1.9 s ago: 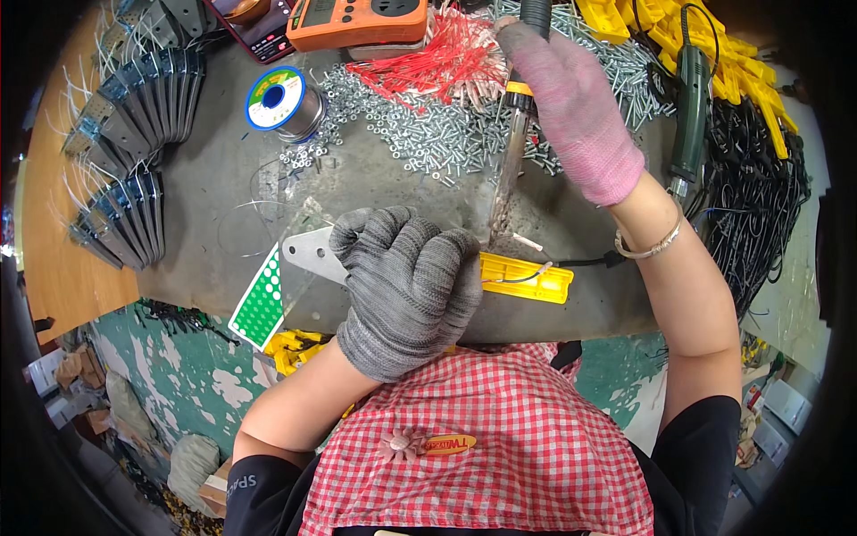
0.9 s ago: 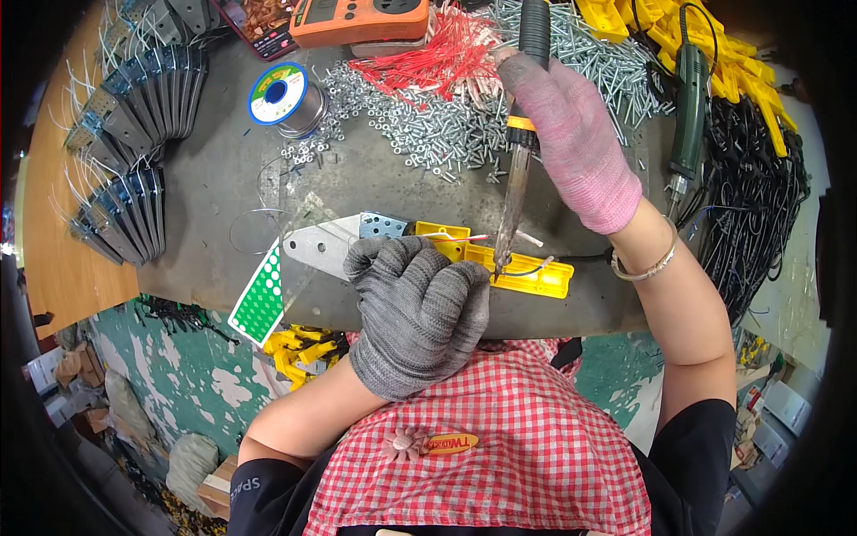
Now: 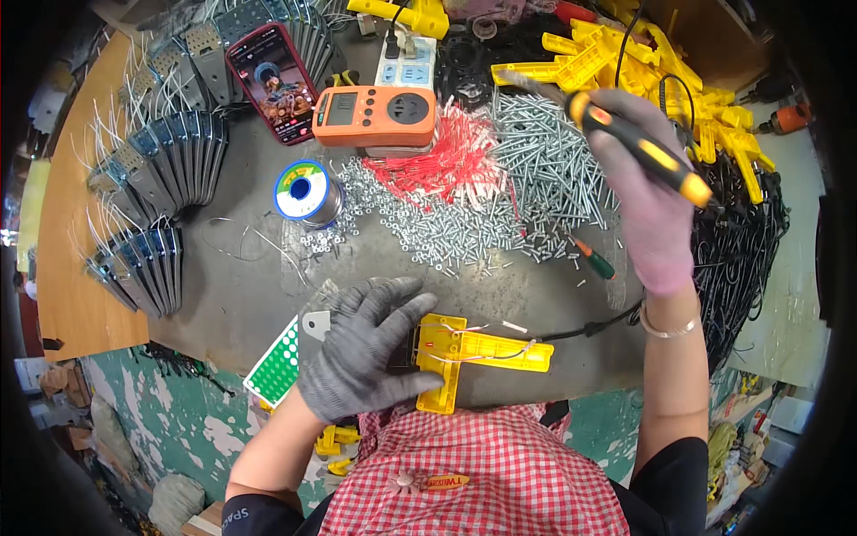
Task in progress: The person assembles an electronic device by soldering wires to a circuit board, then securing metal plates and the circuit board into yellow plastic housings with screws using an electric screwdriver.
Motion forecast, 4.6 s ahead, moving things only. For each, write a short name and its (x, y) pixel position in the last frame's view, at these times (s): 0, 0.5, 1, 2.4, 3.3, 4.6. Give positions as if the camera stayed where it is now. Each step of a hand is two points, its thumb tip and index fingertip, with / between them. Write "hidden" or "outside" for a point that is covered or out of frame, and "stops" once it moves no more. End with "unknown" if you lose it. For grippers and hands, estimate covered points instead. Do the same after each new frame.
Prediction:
soldering iron with black and yellow handle: (613, 129) (492, 58) stops
grey metal heating plate: (319, 326) (324, 330) (338, 334) (355, 331) stops
yellow housing base with wires: (462, 348) (462, 362) (477, 368) (434, 350) (445, 337) (461, 349)
left hand: (436, 373)/(431, 303) (449, 373)/(446, 324) (456, 350)/(462, 336) (430, 397)/(449, 370) (441, 392)/(457, 371) (443, 388)/(455, 368)
right hand: (597, 138)/(595, 107) (507, 191)/(508, 169) (517, 339)/(508, 334) (456, 358)/(446, 349) (470, 360)/(464, 345) (521, 396)/(528, 391)

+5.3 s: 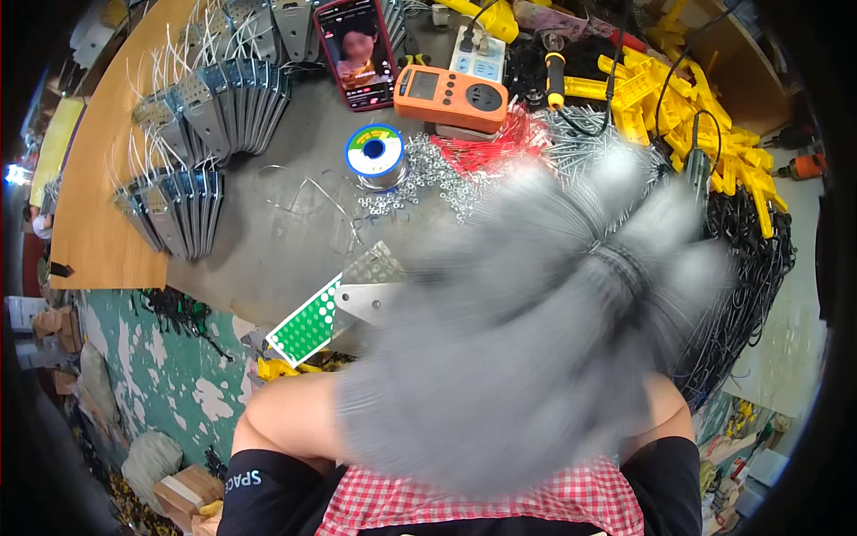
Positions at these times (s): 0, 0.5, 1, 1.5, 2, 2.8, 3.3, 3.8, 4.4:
grey metal heating plate: (364, 301) (353, 295) (388, 293) (392, 299) (388, 308) stops
yellow housing base with wires: (488, 331) (486, 334) (511, 308) (515, 307) (518, 307) (475, 302) (488, 309) (493, 307) (483, 330)
yellow housing cover: hidden hidden hidden hidden hidden (636, 111) (631, 103) (693, 163) (495, 325)
black power cord: (630, 307) (630, 307) (599, 299) (604, 315) (648, 321) (633, 321) stops
left hand: (570, 349)/(609, 263) (452, 355)/(460, 272) (523, 326)/(531, 235) (508, 322)/(513, 301) (506, 312)/(498, 314) (476, 370)/(480, 357) (471, 363)/(477, 349) (482, 367)/(483, 348) (458, 384)/(479, 358)
right hand: (483, 350)/(473, 358) (564, 247)/(570, 245) (610, 312)/(614, 292) (576, 322)/(580, 313) (549, 325)/(547, 314) (488, 335)/(490, 326) (613, 77)/(637, 71) (683, 191)/(695, 182) (524, 328)/(528, 302)

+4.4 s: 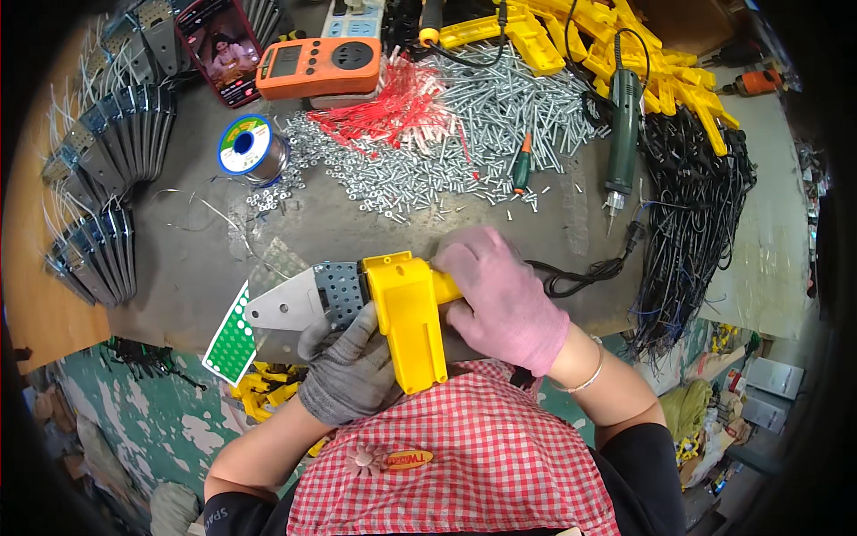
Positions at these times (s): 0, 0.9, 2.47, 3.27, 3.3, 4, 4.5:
grey metal heating plate: (308, 299) (269, 291) (290, 289) (335, 307) stops
yellow housing base with wires: (412, 306) (412, 348) hidden hidden hidden hidden hidden
yellow housing cover: (412, 303) (404, 285) (426, 281) (402, 288) stops
left hand: (399, 369)/(414, 337) (416, 302)/(404, 217) (443, 308)/(442, 226) (431, 215)/(426, 199) (432, 215)/(427, 198) (386, 366)/(386, 340) (389, 382)/(391, 363)
right hand: (453, 297)/(449, 268) (430, 253)/(455, 258) (447, 243)/(451, 240) (504, 206)/(508, 202) (498, 209)/(501, 205) (391, 247)/(382, 241) (392, 246)/(384, 239)

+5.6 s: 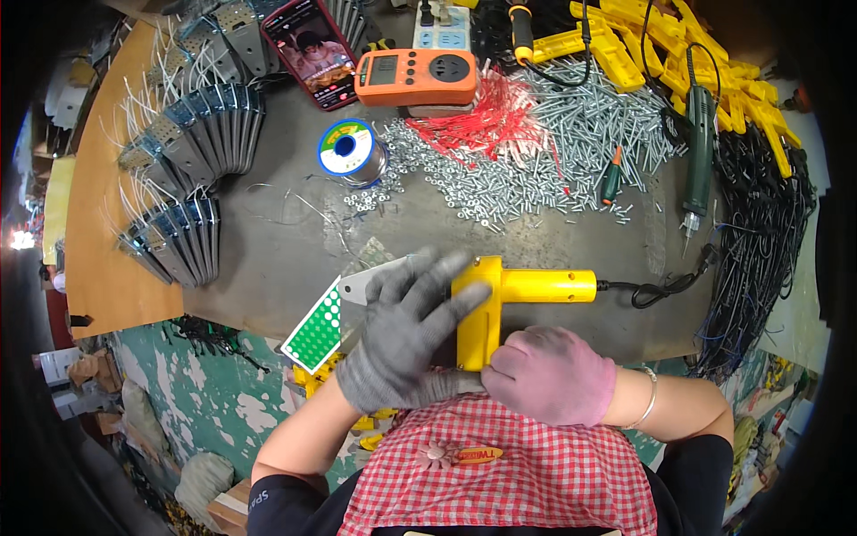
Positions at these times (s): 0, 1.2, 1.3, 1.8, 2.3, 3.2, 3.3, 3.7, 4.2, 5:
grey metal heating plate: (364, 285) (420, 309) (425, 311) (374, 276) (371, 302) (385, 295) (386, 294) (392, 299) (380, 295) (392, 294)
yellow housing cover: (493, 293) (487, 307) (485, 307) (489, 322) (502, 286) (513, 309) (513, 305) (550, 275) (518, 280) (512, 298)
long silver bolt: hidden hidden hidden hidden hidden hidden hidden hidden (516, 204) (555, 290)
left hand: (484, 376)/(481, 301) (563, 279)/(566, 261) (561, 282)/(563, 262) (540, 306)/(559, 276) (517, 293)/(520, 251) (550, 295)/(544, 243) (550, 293)/(547, 242) (578, 287)/(557, 243) (507, 214)/(519, 199) (545, 256)/(552, 242)
right hand: (504, 388)/(507, 380) (570, 315)/(575, 303) (565, 313)/(568, 300) (568, 317)/(572, 306) (517, 236)/(519, 234) (545, 217)/(543, 208) (566, 224)/(564, 207) (603, 153)/(613, 162) (548, 225)/(554, 213) (571, 287)/(567, 285)

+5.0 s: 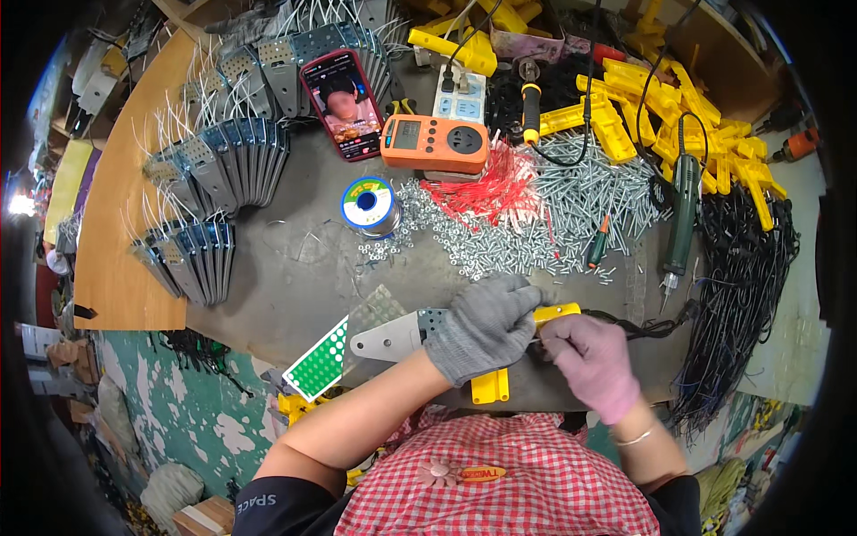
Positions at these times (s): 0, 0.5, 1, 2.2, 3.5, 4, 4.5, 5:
grey metal heating plate: (395, 336) (397, 337) (403, 332) (410, 332) (402, 334) (402, 338) (404, 333) (361, 346)
dark green electric screwdriver: (683, 217) (683, 217) (683, 217) (701, 217) (663, 336) (614, 484) (585, 474) (558, 465)
long silver bolt: (540, 340) (530, 337) (520, 335) hidden hidden hidden hidden hidden
left hand: (533, 311)/(540, 299) (545, 309)/(531, 303) (536, 291)/(529, 292) (547, 335)/(542, 303) (551, 326)/(538, 312) (551, 326)/(544, 300) (556, 324)/(546, 298) (486, 336)/(477, 295)
right hand: (554, 339)/(551, 337) (549, 333)/(555, 334) (542, 335)/(546, 330) (680, 217)/(691, 201) (578, 324)/(614, 292) (520, 460)/(548, 443) (496, 448)/(520, 430) (491, 469)/(524, 436)

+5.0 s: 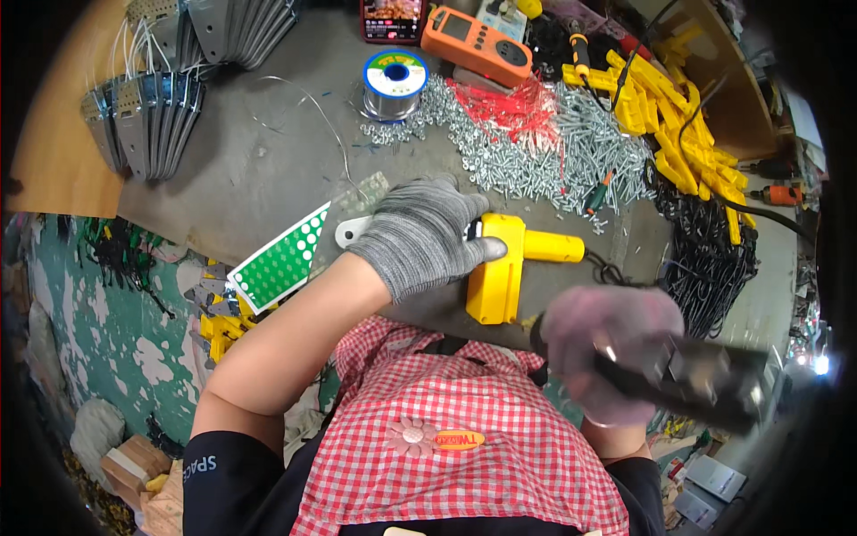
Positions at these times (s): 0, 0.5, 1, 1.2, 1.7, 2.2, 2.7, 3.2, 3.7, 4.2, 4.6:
grey metal heating plate: (356, 233) (335, 266) (346, 228) (345, 225) (346, 228) (404, 231) (405, 228) (438, 241) (438, 241) (450, 233) (450, 231)
yellow housing cover: (506, 257) (498, 238) (489, 267) (489, 264) (492, 270) (494, 256) stops
dark green electric screwdriver: (656, 368) (636, 380) (632, 216) (656, 183) (640, 176) (637, 221) (623, 227) (630, 216) stops
left hand: (492, 252)/(483, 209) (477, 243)/(460, 200) (486, 258)/(483, 220) (484, 258)/(477, 222) (488, 260)/(483, 221) (450, 277)/(460, 212) (447, 275)/(457, 210) (454, 224)/(450, 199) (443, 201)/(445, 186) (421, 236)/(429, 223) (430, 245)/(430, 225)
right hand: (578, 384)/(600, 345) (505, 362)/(545, 340) (510, 240)/(528, 194) (533, 236)/(568, 190) (529, 232)/(564, 179) (668, 212)/(652, 198) (654, 220)/(643, 206) (660, 217)/(645, 192) (662, 219)/(647, 193) (665, 221)/(651, 199) (666, 225)/(652, 205)

